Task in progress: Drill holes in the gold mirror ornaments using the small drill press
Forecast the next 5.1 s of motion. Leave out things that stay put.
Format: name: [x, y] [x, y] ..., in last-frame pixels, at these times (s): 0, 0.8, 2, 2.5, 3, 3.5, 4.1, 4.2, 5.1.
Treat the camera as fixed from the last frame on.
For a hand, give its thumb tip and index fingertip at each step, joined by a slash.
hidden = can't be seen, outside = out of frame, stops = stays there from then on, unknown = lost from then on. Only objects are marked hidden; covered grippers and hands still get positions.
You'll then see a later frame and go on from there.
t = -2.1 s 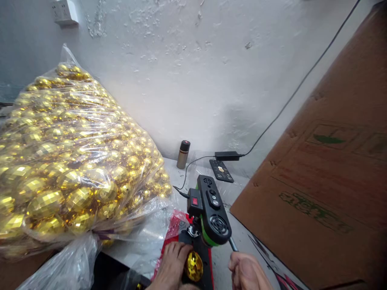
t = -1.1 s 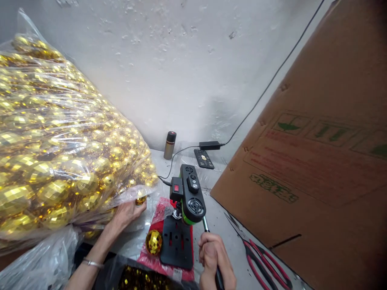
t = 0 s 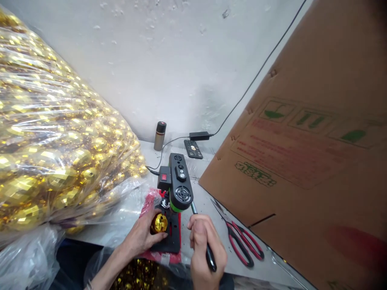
gold mirror ball ornament: [160, 223] [168, 220] [167, 220] [163, 229] [154, 263] hidden hidden hidden hidden
gold mirror ball ornament: hidden hidden [142, 194] [142, 194] [142, 194] [148, 194] [161, 221] [162, 220] [167, 223]
left hand: [162, 234]/[163, 213] [173, 232]/[169, 217] [170, 232]/[168, 218] [170, 241]/[167, 218] [149, 224]/[147, 208] [151, 197]/[148, 190] [164, 225]/[161, 210] [163, 227]/[162, 211] [170, 231]/[169, 216]
right hand: [197, 223]/[188, 236] [196, 233]/[183, 247] unknown

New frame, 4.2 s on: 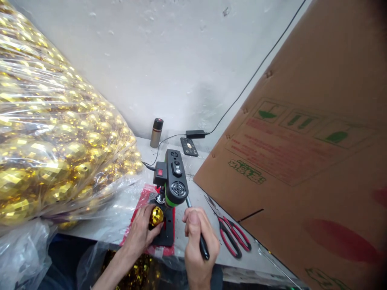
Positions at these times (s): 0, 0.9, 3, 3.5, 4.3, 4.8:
gold mirror ball ornament: [157, 215] [162, 218] [162, 224] [163, 236] stops
gold mirror ball ornament: hidden hidden hidden hidden [113, 189] [132, 212]
left hand: [158, 222]/[157, 206] [165, 225]/[164, 212] [162, 235]/[158, 211] [116, 185]/[115, 188] [122, 188]/[117, 190] [130, 205]/[133, 203]
right hand: [193, 214]/[182, 228] [188, 229]/[176, 238] unknown

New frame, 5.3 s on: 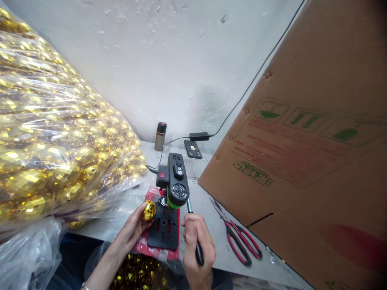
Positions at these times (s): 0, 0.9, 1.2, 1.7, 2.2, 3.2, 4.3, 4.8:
gold mirror ball ornament: [149, 211] [166, 221] [166, 221] [166, 221] [167, 222] [166, 220] hidden hidden
gold mirror ball ornament: hidden hidden hidden hidden hidden hidden [144, 184] [150, 213]
left hand: [150, 204]/[151, 206] [169, 228]/[168, 213] [169, 229]/[168, 215] [169, 230]/[169, 215] [168, 230]/[169, 214] [168, 227]/[167, 213] [148, 190]/[144, 190] [153, 210]/[150, 205]
right hand: [191, 223]/[182, 237] [191, 224]/[181, 235] [192, 227]/[183, 242] [191, 230]/[180, 241] [191, 230]/[179, 240] [186, 233]/[174, 239] [191, 220]/[183, 234] [192, 215]/[183, 228]

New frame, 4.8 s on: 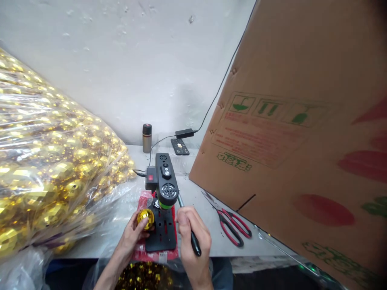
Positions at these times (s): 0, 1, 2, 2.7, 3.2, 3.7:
gold mirror ball ornament: [145, 218] [160, 225] [163, 222] stops
left hand: [148, 215]/[145, 210] [163, 232]/[161, 214] [168, 227]/[164, 215] stops
right hand: [183, 214]/[176, 228] [183, 218]/[176, 232] [184, 219]/[177, 233] [184, 228]/[175, 240] stops

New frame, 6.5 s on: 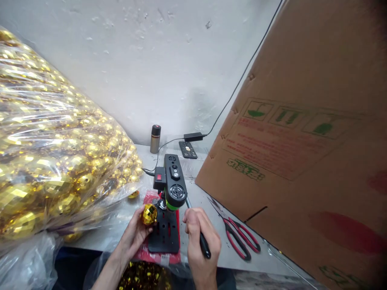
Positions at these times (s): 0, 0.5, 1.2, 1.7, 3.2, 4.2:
gold mirror ball ornament: [149, 214] [157, 218] [165, 224] [165, 225] [168, 223] hidden
gold mirror ball ornament: [133, 194] [133, 194] [133, 194] [133, 194] [133, 194] [140, 199]
drill press lever with black grip: [197, 224] [197, 224] [196, 227] [192, 231] [187, 233] [193, 229]
left hand: [147, 205]/[151, 208] [162, 219]/[156, 208] [170, 230]/[167, 218] [169, 232]/[167, 218] [170, 232]/[168, 216] [147, 201]/[143, 191]
right hand: [192, 214]/[184, 230] [191, 213]/[184, 230] [192, 222]/[184, 233] [190, 230]/[180, 242] [186, 237]/[175, 245] [190, 222]/[181, 234]

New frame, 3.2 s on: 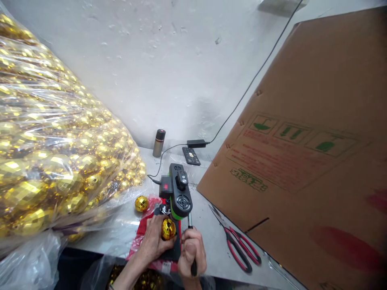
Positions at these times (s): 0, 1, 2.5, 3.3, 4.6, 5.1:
gold mirror ball ornament: [141, 204] [145, 203] [167, 231] [166, 232] [165, 232] [141, 268]
drill press lever with black grip: [192, 241] [200, 237] [200, 238] [198, 241] [199, 238] [200, 236]
left hand: [170, 239]/[169, 222] [148, 205]/[145, 195] [171, 238]/[168, 225] stops
right hand: [191, 244]/[179, 253] [198, 230]/[189, 241] [198, 234]/[190, 249] [196, 241]/[184, 250] [195, 235]/[186, 249] unknown

